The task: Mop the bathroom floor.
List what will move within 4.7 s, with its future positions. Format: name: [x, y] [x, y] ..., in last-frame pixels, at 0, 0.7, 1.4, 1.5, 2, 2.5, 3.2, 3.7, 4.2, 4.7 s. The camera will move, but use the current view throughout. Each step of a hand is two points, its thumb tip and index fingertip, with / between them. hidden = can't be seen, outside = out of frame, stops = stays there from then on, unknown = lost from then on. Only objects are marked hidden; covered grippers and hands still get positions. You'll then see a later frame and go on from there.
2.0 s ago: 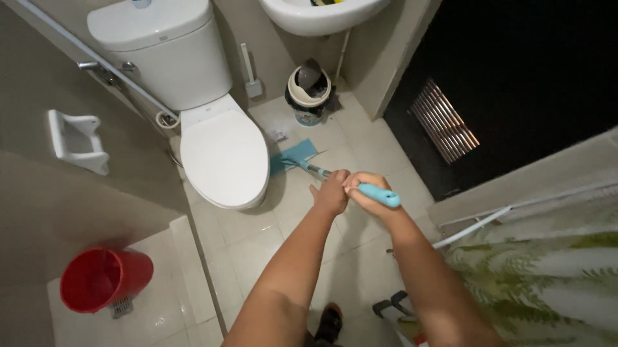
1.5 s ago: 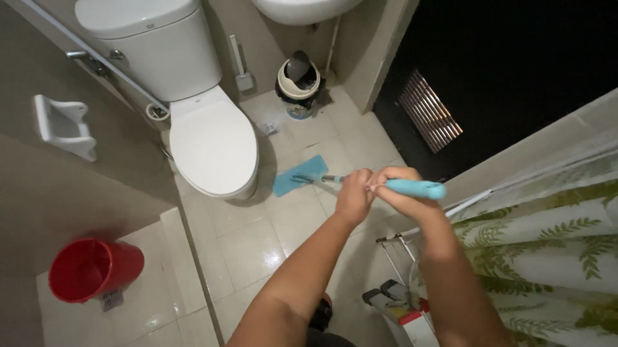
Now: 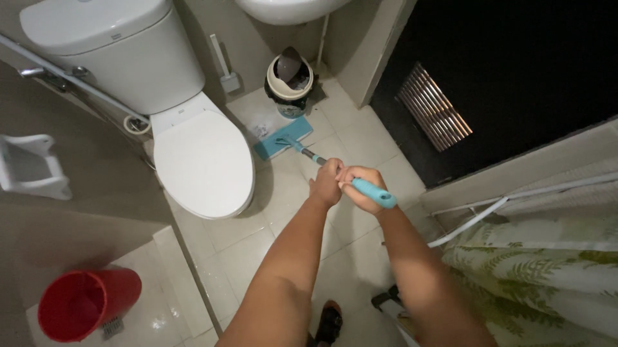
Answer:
blue flat mop with metal pole: [319, 160] [368, 200] [394, 194] [387, 180] [381, 110] [388, 111] [444, 205] [455, 238] [411, 178] [396, 176]
left hand: [347, 177]/[342, 168] [404, 220]/[395, 202] [426, 217]/[417, 201] [409, 212]/[404, 193] [395, 142]/[388, 120] [402, 145]/[403, 124] [471, 242]/[466, 212] [473, 270]/[478, 250] [408, 210]/[417, 195] [385, 208]/[396, 193]
right hand: [343, 183]/[348, 186] [413, 232]/[420, 233] [432, 227]/[431, 228] [412, 221]/[415, 219] [398, 130]/[403, 128] [402, 136]/[406, 137] [487, 252]/[490, 250] [486, 269]/[487, 276] [419, 208]/[422, 212] [393, 209]/[395, 215]

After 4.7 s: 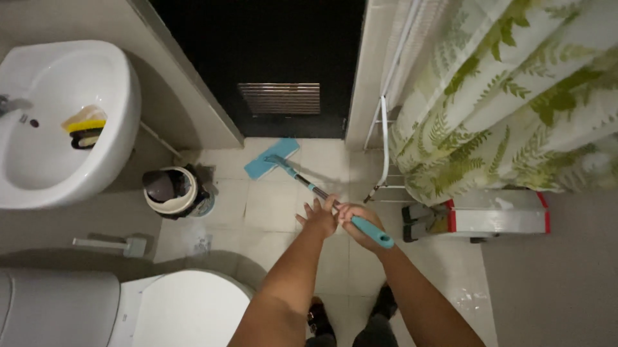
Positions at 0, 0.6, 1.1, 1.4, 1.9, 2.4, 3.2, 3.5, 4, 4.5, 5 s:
blue flat mop with metal pole: [320, 193] [373, 227] [370, 222] [334, 205] [304, 180] [358, 223] outside [416, 336] [391, 329] outside outside
left hand: [340, 215]/[334, 197] [393, 242]/[391, 227] [395, 240]/[390, 226] [348, 229]/[346, 210] [319, 201]/[319, 187] [388, 247]/[393, 241] outside outside outside/[416, 341] outside outside
right hand: [343, 221]/[349, 224] [416, 267]/[420, 264] [412, 251]/[412, 252] [359, 241]/[366, 242] [322, 210]/[327, 213] [420, 277]/[424, 278] outside outside outside outside outside

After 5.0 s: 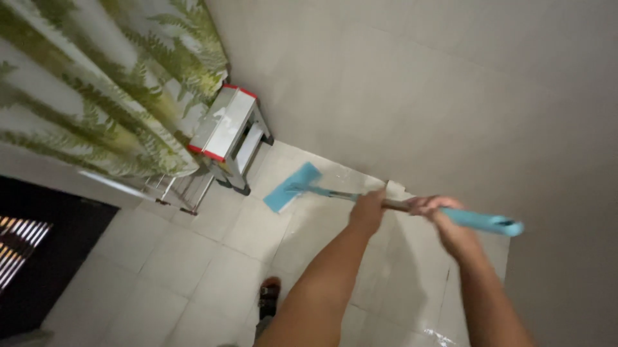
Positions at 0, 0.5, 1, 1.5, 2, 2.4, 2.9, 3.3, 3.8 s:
blue flat mop with metal pole: [354, 198] [320, 180] [349, 169] [426, 205] [429, 272] [360, 267] [272, 272] [261, 266] [340, 256]
left hand: [384, 204]/[382, 204] [337, 198]/[336, 190] [369, 192]/[367, 178] [451, 235]/[448, 219] [474, 306]/[464, 292] [408, 273]/[396, 261] [309, 268]/[302, 261] [298, 264]/[289, 258] [381, 257]/[371, 246]
right hand: [427, 209]/[429, 213] [356, 206]/[359, 212] [390, 200]/[393, 202] [485, 258]/[489, 263] [543, 333]/[540, 338] [462, 261]/[462, 269] [344, 270]/[340, 272] [326, 268]/[323, 270] [424, 258]/[424, 264]

